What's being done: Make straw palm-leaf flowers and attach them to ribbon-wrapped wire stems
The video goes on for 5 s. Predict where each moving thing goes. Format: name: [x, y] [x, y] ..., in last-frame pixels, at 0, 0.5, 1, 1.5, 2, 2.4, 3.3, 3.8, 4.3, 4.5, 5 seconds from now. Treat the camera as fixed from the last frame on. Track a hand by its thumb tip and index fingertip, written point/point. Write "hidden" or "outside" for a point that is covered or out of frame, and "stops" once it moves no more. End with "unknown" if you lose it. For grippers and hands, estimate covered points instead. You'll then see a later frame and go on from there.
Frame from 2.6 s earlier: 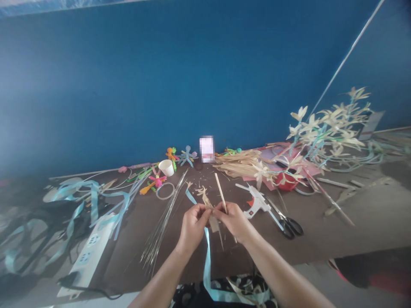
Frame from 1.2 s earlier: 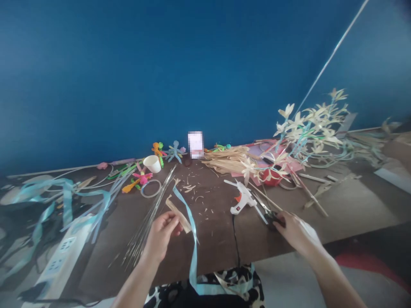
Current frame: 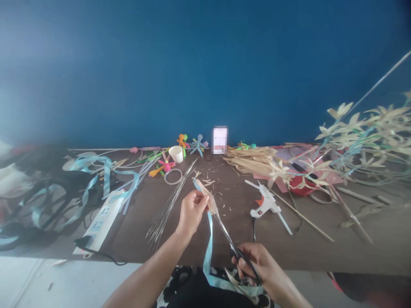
black-handled scissors: [233, 246] [234, 246] [234, 245] [235, 245] [235, 244] [236, 242] [237, 241] [236, 238] stops
left hand: [209, 197]/[207, 199] [205, 194]/[204, 195] [209, 196]/[207, 198] [210, 197]/[208, 198] [210, 197]/[209, 199] [212, 198]/[211, 201] [214, 198]/[214, 202] [215, 197]/[217, 202] [219, 203]/[219, 208] [219, 204]/[219, 208] [219, 207]/[220, 211]
right hand: [237, 258]/[235, 264] [235, 256]/[238, 263] [234, 252]/[239, 261] [233, 252]/[242, 260] [234, 252]/[243, 261] [234, 250]/[244, 259] [236, 247]/[245, 257] [235, 244]/[244, 255] [235, 241]/[244, 251] [235, 243]/[244, 253] [237, 240]/[243, 251]

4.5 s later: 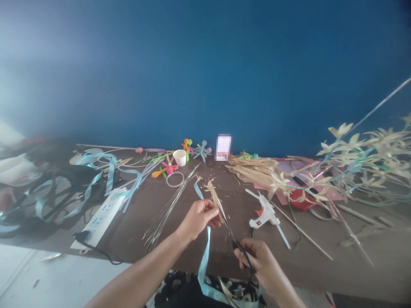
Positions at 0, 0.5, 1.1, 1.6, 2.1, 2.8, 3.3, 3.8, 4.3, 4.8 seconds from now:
black-handled scissors: [235, 242] [236, 242] [236, 242] [243, 236] [238, 205] [236, 196] [236, 195] [235, 192] [236, 190] [236, 189]
long palm-leaf strip: [216, 203] [216, 203] [217, 203] [219, 203] [221, 181] [225, 178] stops
left hand: [219, 210]/[219, 214] [219, 212]/[220, 217] [219, 212]/[219, 215] [219, 213]/[217, 214] [217, 188]/[216, 187] [217, 178]/[217, 179] [217, 177]/[217, 179] [216, 173]/[217, 174] stops
right hand: [233, 250]/[242, 261] [235, 247]/[240, 260] [240, 246]/[240, 255] [244, 242]/[248, 251] [238, 207]/[241, 215] [236, 199]/[239, 207] [234, 196]/[237, 204] [233, 192]/[237, 200] [234, 189]/[236, 197] [234, 189]/[236, 196]

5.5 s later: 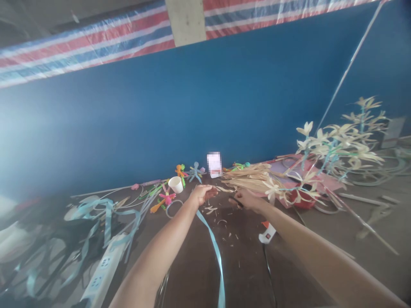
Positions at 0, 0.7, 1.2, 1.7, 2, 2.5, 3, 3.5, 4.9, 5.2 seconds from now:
black-handled scissors: [235, 199] [236, 200] [235, 199] [235, 204] [237, 205] [237, 206] stops
long palm-leaf strip: [223, 189] [223, 194] [222, 202] [222, 202] stops
left hand: [213, 187]/[214, 187] [214, 186]/[215, 188] [215, 187]/[217, 189] [215, 194]/[216, 196] [216, 195]/[216, 198] [217, 197]/[217, 199] [216, 194]/[217, 197] [216, 195]/[217, 199] stops
right hand: [230, 201]/[239, 206] [232, 199]/[236, 205] [231, 199]/[238, 205] [235, 206]/[239, 209] [236, 208]/[241, 211] [236, 210]/[241, 213] [236, 210]/[241, 213] [237, 210]/[243, 214] [239, 212]/[246, 216] [236, 210]/[243, 216]

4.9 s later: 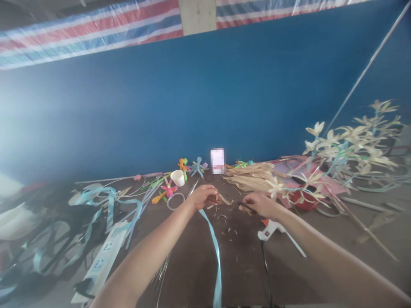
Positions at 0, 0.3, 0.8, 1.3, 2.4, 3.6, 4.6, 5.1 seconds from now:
black-handled scissors: [241, 204] [240, 204] [244, 213] [245, 217] [245, 223] [286, 230] [341, 243] [341, 243]
thin wooden stick: hidden [310, 235] [310, 235] [310, 235] [310, 235] [310, 235] [310, 235] [300, 224]
small palm-leaf petal: hidden hidden [216, 202] [219, 203] [219, 206] [211, 206] [216, 208] [219, 211]
left hand: [218, 193]/[217, 193] [218, 192]/[219, 193] [222, 201]/[223, 203] [223, 204]/[222, 204] [221, 205]/[222, 206] [212, 206]/[214, 206] [217, 209]/[220, 208] [217, 211]/[220, 210]
right hand: [240, 208]/[247, 212] [238, 205]/[244, 212] [244, 216]/[247, 222] [244, 219]/[250, 224] [245, 226]/[252, 229] [288, 237]/[297, 241] [328, 223]/[328, 224] [310, 222]/[308, 218]

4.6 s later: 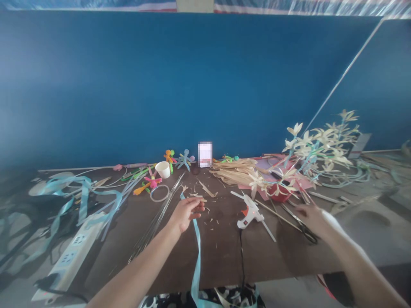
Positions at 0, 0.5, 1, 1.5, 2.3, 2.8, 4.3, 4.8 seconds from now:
thin wooden stick: [284, 219] [273, 211] [205, 209] [201, 212] [205, 213] [203, 209] [212, 202] [217, 204]
small palm-leaf petal: [200, 199] [203, 202] [207, 214] [206, 217] [206, 216] [204, 210] stops
left hand: [200, 201]/[203, 199] [201, 203]/[203, 202] [209, 211]/[213, 208] [206, 215]/[210, 212] [207, 217]/[210, 220] [205, 212]/[204, 218] [206, 221]/[209, 224] [206, 218]/[207, 218]
right hand: [296, 213]/[296, 214] [282, 212]/[281, 209] [213, 214]/[210, 206] [212, 217]/[210, 214] [210, 216]/[209, 217] [213, 211]/[208, 211] [208, 213]/[209, 217] [211, 208]/[210, 213]

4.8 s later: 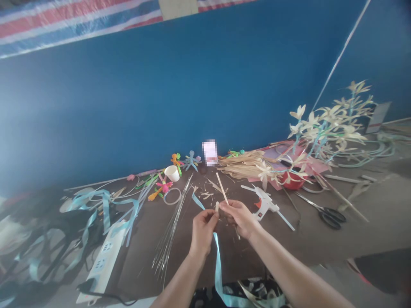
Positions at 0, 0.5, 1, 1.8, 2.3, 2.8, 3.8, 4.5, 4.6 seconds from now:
thin wooden stick: [226, 199] [220, 206] [218, 208] [242, 206] [272, 207] [298, 208] stops
small palm-leaf petal: [217, 208] [218, 214] [215, 209] [219, 216] [218, 208] [215, 207] [228, 216] hidden hidden
thin palm-leaf sliver: hidden hidden hidden hidden hidden hidden [230, 174] [217, 204] [216, 205]
left hand: [219, 214]/[220, 215] [217, 215]/[218, 212] [213, 212]/[209, 214] [218, 218]/[217, 220] [216, 210]/[218, 211] [214, 207]/[215, 208] [207, 214]/[208, 215] [213, 201]/[216, 202] [212, 203]/[216, 203]
right hand: [222, 204]/[222, 209] [221, 219]/[223, 222] [224, 205]/[222, 215] [244, 206]/[249, 223] [282, 202]/[278, 196] [220, 209]/[220, 210] [234, 182]/[235, 180] [220, 207]/[220, 212] [219, 208]/[220, 215]

